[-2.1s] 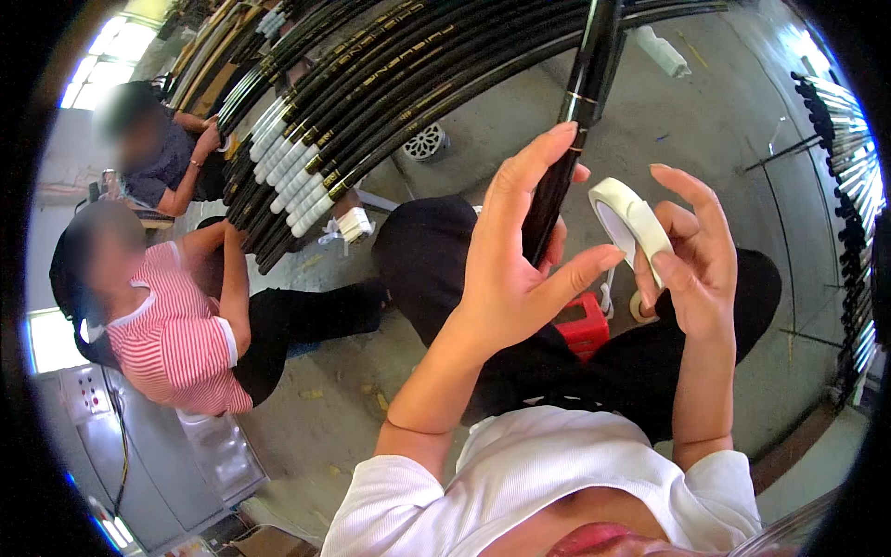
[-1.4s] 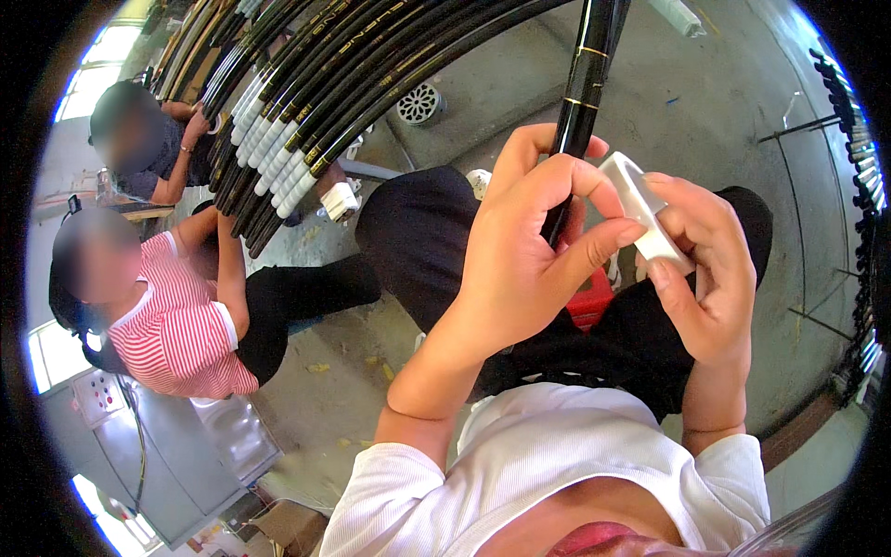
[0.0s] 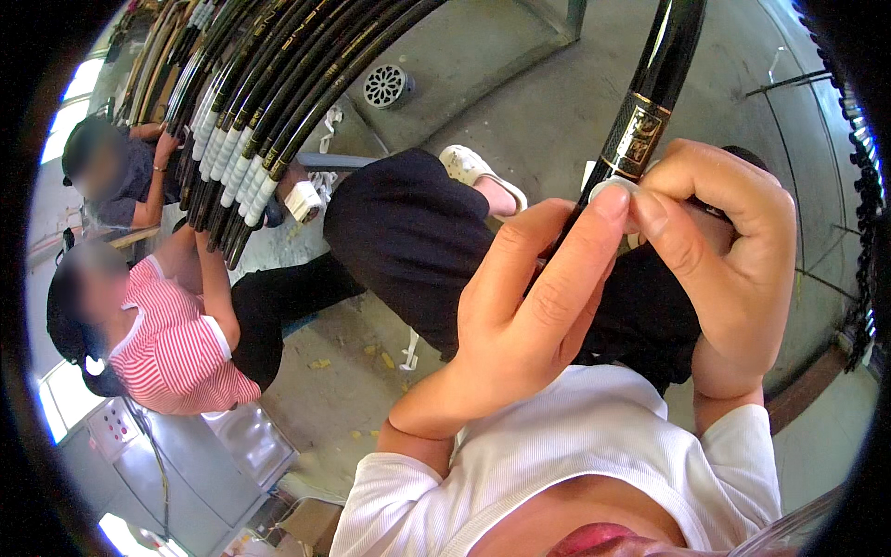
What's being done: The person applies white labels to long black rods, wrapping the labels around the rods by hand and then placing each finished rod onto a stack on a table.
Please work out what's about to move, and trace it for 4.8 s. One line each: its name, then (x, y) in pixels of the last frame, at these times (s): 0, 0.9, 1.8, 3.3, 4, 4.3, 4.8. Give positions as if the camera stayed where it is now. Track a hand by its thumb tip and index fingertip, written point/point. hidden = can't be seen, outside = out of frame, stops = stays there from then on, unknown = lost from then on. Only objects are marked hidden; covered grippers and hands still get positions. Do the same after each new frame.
black rod with gold markings: (636, 136) hidden (642, 153) (597, 180) stops
roll of white tape: (703, 212) (705, 218) (698, 221) (733, 242) (724, 254) (716, 255) (695, 242)
right hand: (642, 203)/(664, 220) (658, 210)/(670, 230) (647, 221)/(667, 242) (690, 244)/(719, 249) (675, 261)/(706, 263) (666, 259)/(697, 264) (648, 243)/(680, 255)

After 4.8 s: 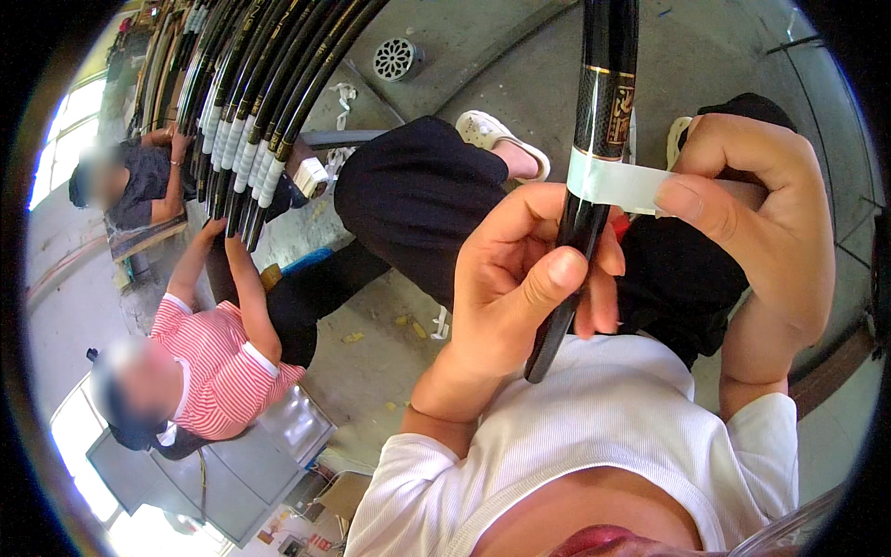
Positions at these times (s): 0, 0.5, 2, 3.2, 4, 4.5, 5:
black rod with gold markings: (603, 123) (630, 116) (680, 45) (670, 56) (671, 55) (620, 11) (651, 17)
roll of white tape: (724, 196) (602, 171) (615, 120) (621, 112) (613, 104) (608, 139) (602, 120)
left hand: (583, 261)/(591, 211) (610, 261)/(593, 193) (624, 208)/(602, 176) (628, 207)/(593, 171) (612, 207)/(583, 174) (578, 186)/(561, 165) (599, 189)/(580, 166)
right hand: (666, 194)/(708, 212) (636, 168)/(608, 144) (661, 111)/(626, 89) (649, 120)/(634, 93) (637, 139)/(621, 111) (623, 129)/(591, 103) (631, 133)/(602, 103)

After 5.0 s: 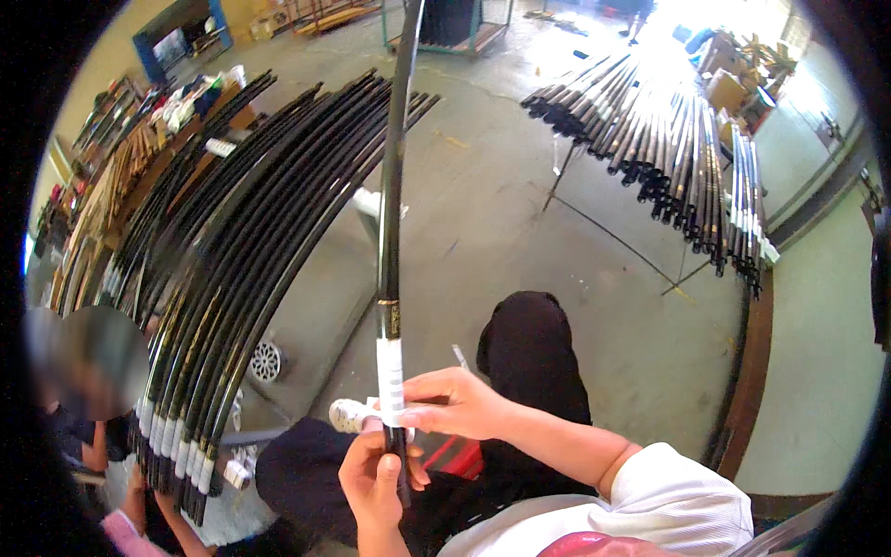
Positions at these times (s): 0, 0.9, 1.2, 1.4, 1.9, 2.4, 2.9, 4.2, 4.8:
black rod with gold markings: (390, 334) (412, 320) (407, 329) (390, 323) (420, 315) (513, 204) (582, 96) (743, 192) (734, 203)
roll of white tape: (383, 415) (394, 404) (442, 396) (428, 384) (425, 379) (469, 336) (497, 308) hidden hidden
left hand: (398, 451)/(388, 441) (386, 443)/(413, 430) (398, 449)/(400, 430) (404, 449)/(396, 432) (388, 429)/(445, 415) (517, 322)/(495, 296) (579, 141)/(568, 130) (744, 229)/(738, 223) (749, 260)/(748, 226)
right hand: (398, 416)/(382, 404) (410, 416)/(397, 404) (425, 375)/(429, 378) (424, 366)/(413, 363) (424, 377)/(417, 378) (431, 353)/(430, 350) (468, 329)/(463, 327) (429, 317)/(421, 312) (446, 309)/(438, 303)

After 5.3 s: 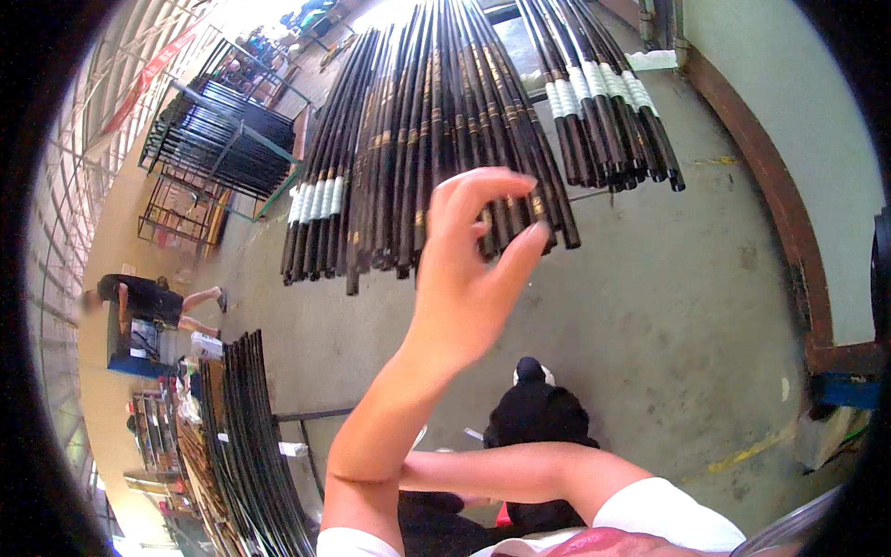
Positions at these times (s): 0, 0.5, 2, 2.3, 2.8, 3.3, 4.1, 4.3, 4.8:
roll of white tape: hidden (426, 408) (706, 150) (684, 113) (658, 105) (645, 84) (658, 109) (658, 106) (669, 96)
bunch of black rods with white wraps: (596, 77) (596, 77) (596, 77) (590, 75) (590, 63) (578, 57) (578, 69) (584, 67) (596, 70)
left hand: (536, 235)/(519, 188) (353, 474)/(350, 468) (670, 168)/(663, 121) (626, 84)/(547, 83) (625, 81)/(614, 86) (610, 78)/(600, 72) (613, 98)/(573, 79) (617, 99)/(574, 71) (629, 94)/(603, 86)
right hand: (391, 458)/(386, 453) (450, 398)/(422, 389) (688, 124)/(670, 113) (654, 77)/(654, 96) (620, 72)/(621, 80) (604, 70)/(615, 66) (623, 90)/(630, 88) (622, 93)/(619, 84) (642, 79)/(634, 81)

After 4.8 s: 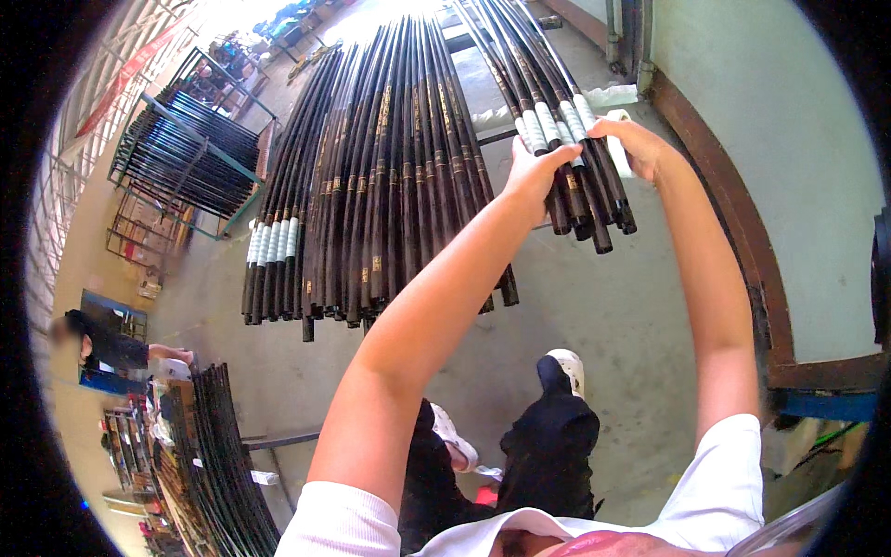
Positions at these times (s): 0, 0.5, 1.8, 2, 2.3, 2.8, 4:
roll of white tape: (620, 143) (640, 143) (658, 147) (681, 166) (711, 301) (586, 365) (314, 407)
left hand: (576, 146)/(551, 133) (535, 141)/(523, 139) (534, 178)/(517, 152) (440, 268)/(436, 224) (326, 443)/(322, 438) outside outside
right hand: (591, 127)/(584, 127) (612, 139)/(601, 117) (628, 135)/(622, 121) (662, 145)/(656, 140) (699, 283)/(697, 289) (566, 354)/(572, 361) (322, 425)/(323, 416)

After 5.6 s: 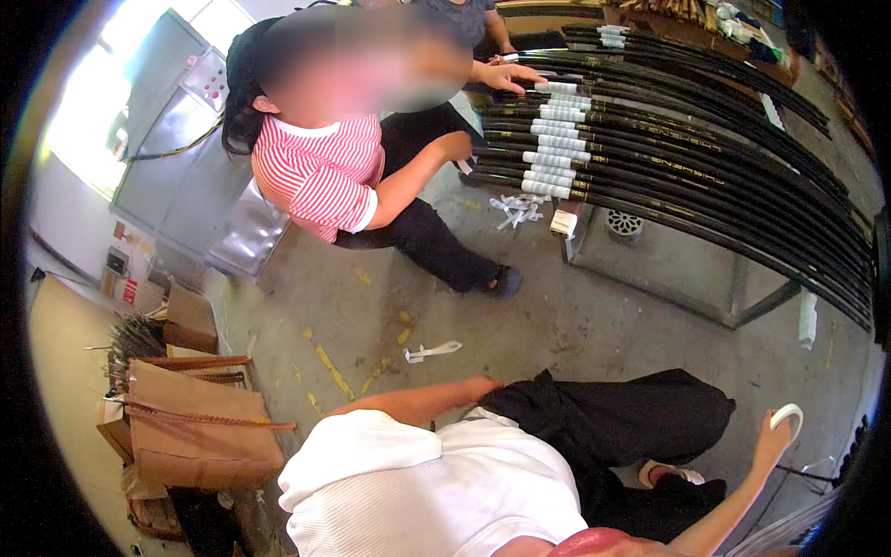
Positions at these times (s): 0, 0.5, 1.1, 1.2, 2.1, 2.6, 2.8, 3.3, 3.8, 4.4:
roll of white tape: (785, 423) (787, 414) hidden hidden (797, 414) (798, 408) (790, 418) (787, 413) (778, 412) (749, 445)
left hand: (500, 400)/(501, 396) (561, 366)/(554, 372) (807, 410)/(812, 393) (805, 408)/(812, 385) (784, 426)/(815, 390) (794, 415)/(812, 390) (791, 414)/(801, 402) (793, 400)/(792, 393) (793, 390)/(795, 382) (798, 389)/(799, 385)
right hand: (769, 411)/(773, 413) (773, 404)/(770, 417) (796, 412)/(790, 414) (800, 414)/(794, 414) (801, 424)/(812, 410) (803, 419)/(812, 406) (801, 417)/(816, 405) (790, 417)/(804, 402) (786, 406)/(784, 399) (742, 411)/(740, 410)

